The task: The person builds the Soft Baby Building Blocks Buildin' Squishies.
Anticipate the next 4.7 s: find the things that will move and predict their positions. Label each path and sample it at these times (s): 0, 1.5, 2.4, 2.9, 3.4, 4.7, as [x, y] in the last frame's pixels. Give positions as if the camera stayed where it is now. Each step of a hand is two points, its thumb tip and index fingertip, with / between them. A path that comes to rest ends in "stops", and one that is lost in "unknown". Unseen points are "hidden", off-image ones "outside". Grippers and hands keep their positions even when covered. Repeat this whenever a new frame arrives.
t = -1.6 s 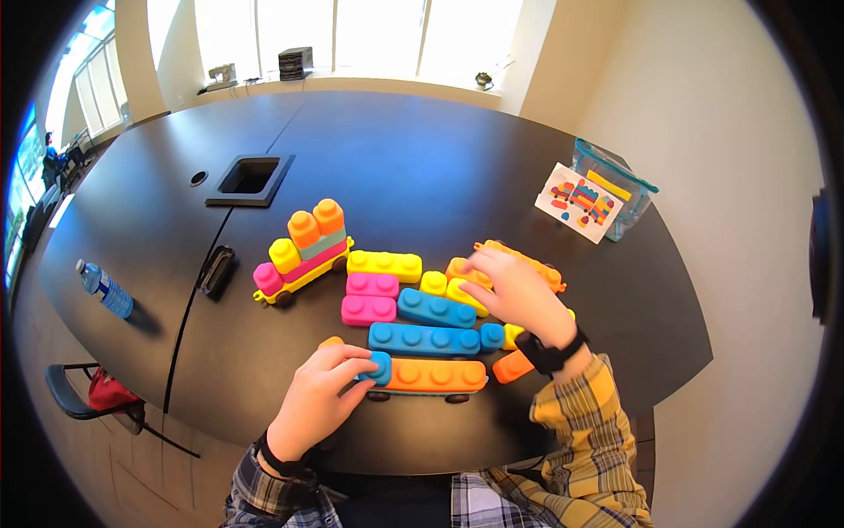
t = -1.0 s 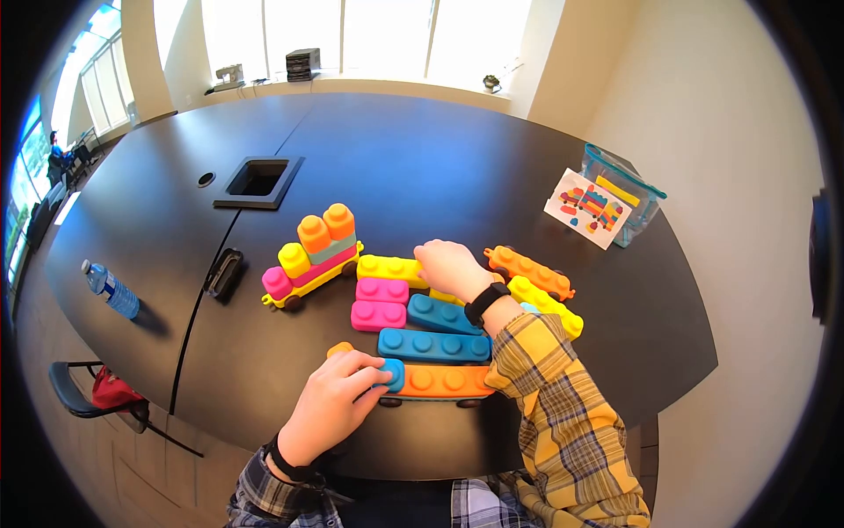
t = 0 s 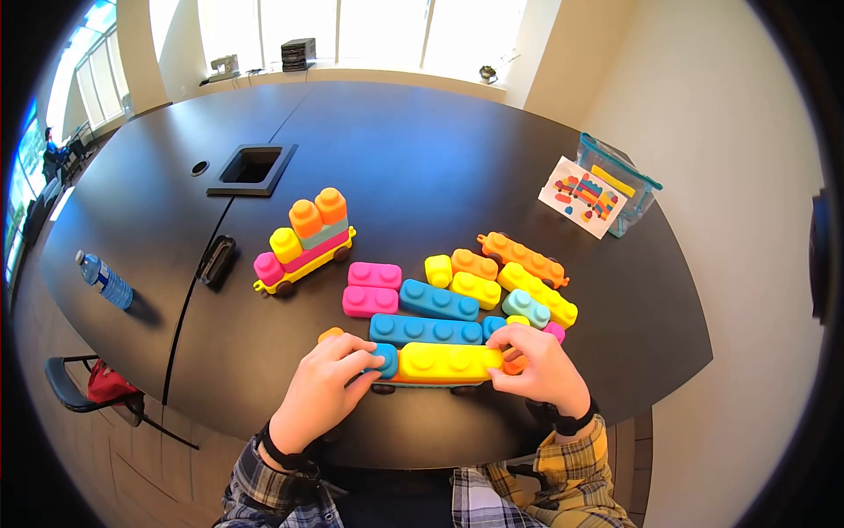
pink two-stud block: [371, 301] [371, 301] [371, 300] [366, 295] [387, 353] [391, 356]
left hand: [375, 373]/[375, 359] [369, 373]/[368, 357] [353, 308]/[357, 279] [352, 306]/[348, 279] [371, 376]/[383, 335] [360, 288]/[365, 259]

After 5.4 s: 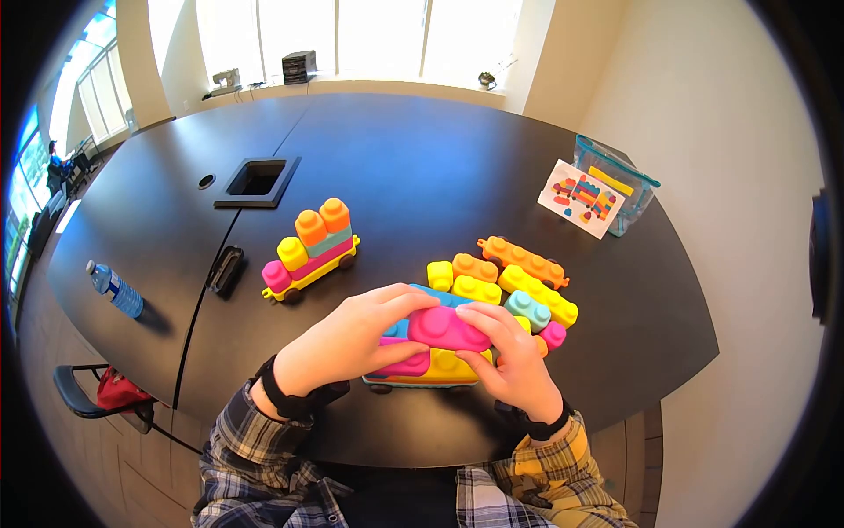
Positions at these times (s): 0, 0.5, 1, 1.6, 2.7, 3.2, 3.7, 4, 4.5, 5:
pink two-stud block: [450, 329] [469, 352] [465, 355] [466, 356] hidden [465, 356] [466, 358] [466, 358] [466, 360] [460, 365]
long blue four-stud block: [397, 329] [397, 329] [397, 329] [397, 329] [397, 329] [397, 329] [427, 329] [427, 317] [432, 329] [427, 337]
left hand: [421, 350]/[435, 300] [380, 375]/[385, 331] stops
right hand: [459, 351]/[460, 305] [482, 369]/[471, 335] [473, 371]/[460, 342] [471, 370]/[457, 343] [495, 338]/[497, 318] [502, 332]/[504, 312] [483, 341]/[469, 325] [477, 331]/[475, 313] [503, 338]/[503, 313] [487, 346]/[489, 317]

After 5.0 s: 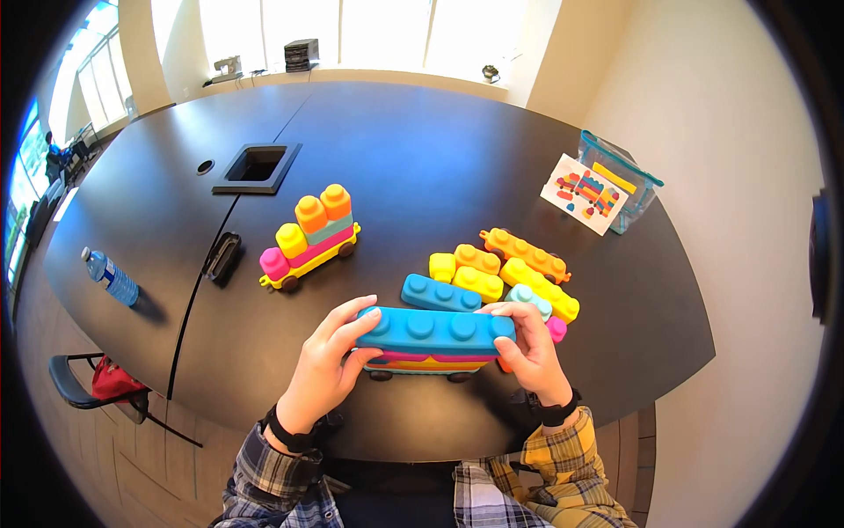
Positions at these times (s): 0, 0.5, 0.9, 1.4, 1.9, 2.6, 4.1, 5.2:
yellow three-stud block: [433, 363] [435, 364] [438, 363] [441, 364] [437, 362] [430, 360] [440, 221] [442, 222]
pink two-stud block: [402, 355] [403, 358] [399, 357] [399, 356] [398, 355] [388, 351] [409, 204] [407, 205]
pink two-stud block: [463, 358] [465, 360] [465, 359] [465, 359] [464, 358] [456, 356] [462, 213] [459, 212]
long blue four-stud block: [435, 329] [438, 333] [441, 332] [442, 332] [439, 333] [432, 329] [441, 184] [438, 185]
small orange one-stud block: [336, 335] [339, 337] [341, 339] [330, 287] [379, 319] [369, 308] [400, 163] [397, 163]
light teal wagon base with orange block: [422, 371] [424, 373] [427, 372] [426, 372] [423, 371] [415, 369] [428, 236] [427, 238]
yellow wagon stacked with colorful blocks: [311, 242] [311, 242] [311, 242] [311, 242] [311, 242] [311, 242] [332, 228] [321, 244]
left hand: [377, 348]/[380, 311] [377, 355]/[380, 310] [342, 352]/[343, 304] [328, 308]/[331, 263] [376, 338]/[387, 294] [362, 356]/[361, 313] [342, 214]/[336, 170] [373, 298]/[367, 260]
right hand: [491, 340]/[493, 309] [488, 341]/[495, 311] [490, 340]/[494, 311] [488, 341]/[494, 310] [490, 342]/[496, 310] [470, 364]/[484, 330] [468, 226]/[479, 200] [523, 253]/[525, 236]

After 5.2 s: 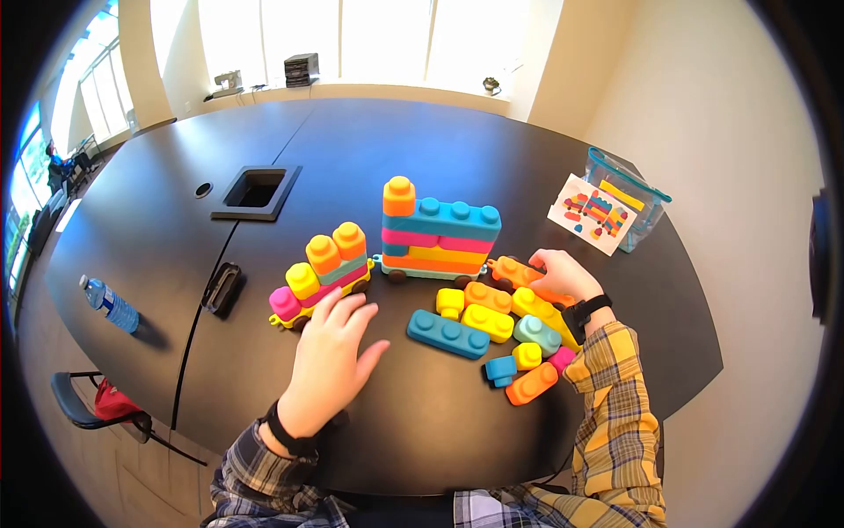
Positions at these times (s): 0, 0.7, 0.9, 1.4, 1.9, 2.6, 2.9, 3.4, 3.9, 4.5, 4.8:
orange wheeled wagon base: [530, 280] [478, 343] [431, 408] [431, 397] [436, 396] [440, 401] [441, 403] [441, 406] [440, 418] stops
blue three-stud block: [447, 334] [447, 334] [447, 334] [447, 334] [447, 334] [447, 334] [450, 338] [443, 369] [434, 406] stops
left hand: [378, 340]/[370, 302] [375, 382]/[365, 347] [386, 394]/[373, 357] [391, 413]/[391, 375] [396, 413]/[400, 375] [399, 419]/[404, 379] [397, 420]/[405, 380] [389, 395]/[383, 343] [401, 412]/[405, 383] stops
right hand: [532, 281]/[533, 262] [508, 363]/[497, 320] [445, 424]/[427, 381] [442, 411]/[430, 377] [482, 402]/[479, 385] [483, 387]/[485, 364] [476, 348]/[486, 334] [474, 372]/[479, 352] [464, 411]/[465, 389] [458, 411]/[457, 389] [469, 403]/[468, 376]

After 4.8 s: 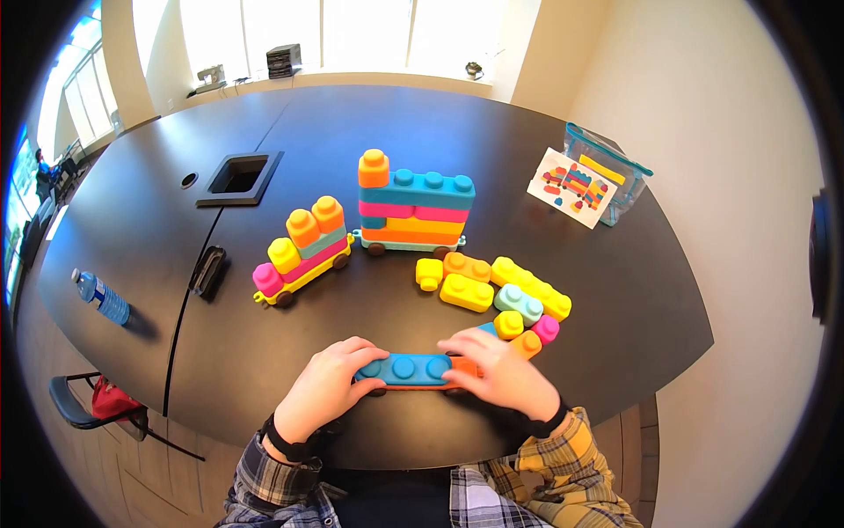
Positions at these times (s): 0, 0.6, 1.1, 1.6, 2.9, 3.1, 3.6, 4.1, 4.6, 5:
orange wheeled wagon base: [421, 387] [419, 386] [419, 387] [421, 386] [418, 387] [419, 386] [409, 387] [406, 388] [398, 387] [406, 387]
blue three-stud block: [405, 370] [403, 369] [403, 369] [406, 369] [404, 368] [405, 368] [428, 373] [441, 370] [438, 372] [431, 377]
small yellow one-stud block: [509, 325] [508, 320] [467, 363] [468, 368] [468, 367] [468, 366] hidden hidden hidden hidden
orange two-stud block: [467, 267] [467, 267] [467, 267] [467, 267] [467, 267] [473, 258] [389, 356] [391, 360] stops
left hand: [380, 381]/[385, 354] [379, 382]/[384, 353] [379, 382]/[383, 353] [384, 381]/[388, 353] [379, 385]/[371, 350] [378, 383]/[372, 350] [380, 383]/[371, 346] [376, 382]/[366, 356] [375, 385]/[360, 355] [380, 383]/[377, 341]
right hand: [449, 370]/[446, 342] [516, 325]/[520, 309] [479, 374]/[485, 351] [471, 374]/[476, 354] [483, 273]/[487, 264] [483, 263]/[487, 248] [412, 366]/[409, 336] [412, 374]/[402, 340] [408, 381]/[398, 343] [404, 384]/[394, 343]

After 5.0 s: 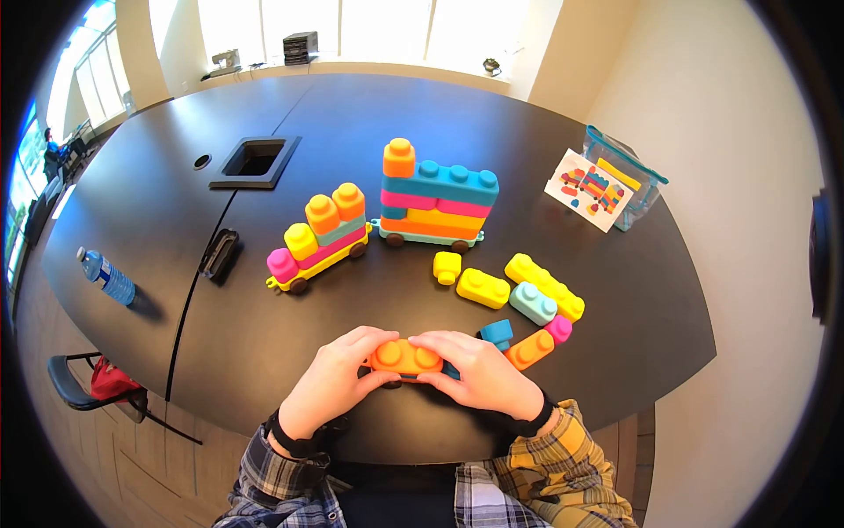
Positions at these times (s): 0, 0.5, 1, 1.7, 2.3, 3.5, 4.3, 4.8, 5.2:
orange wheeled wagon base: [422, 380] [436, 379] hidden hidden [434, 378] [435, 378] [439, 375] [434, 375] [423, 376]
blue three-stud block: [448, 371] [448, 364] hidden hidden [432, 374] [434, 374] [439, 370] [434, 371] [420, 373]
orange two-stud block: [529, 350] [529, 350] [528, 350] [479, 353] [474, 355] [480, 357] [483, 355] [469, 363] [464, 360]
yellow two-stud block: [483, 288] [483, 288] [483, 288] [483, 288] [483, 288] [483, 288] [482, 287] [432, 329] [414, 344]
right hand: [420, 377]/[413, 335] [527, 337]/[526, 305] [543, 348]/[543, 328] [491, 354]/[497, 333] [469, 362]/[468, 331] [467, 363]/[470, 330] [497, 294]/[505, 278] [457, 332]/[462, 302] [431, 354]/[422, 322]

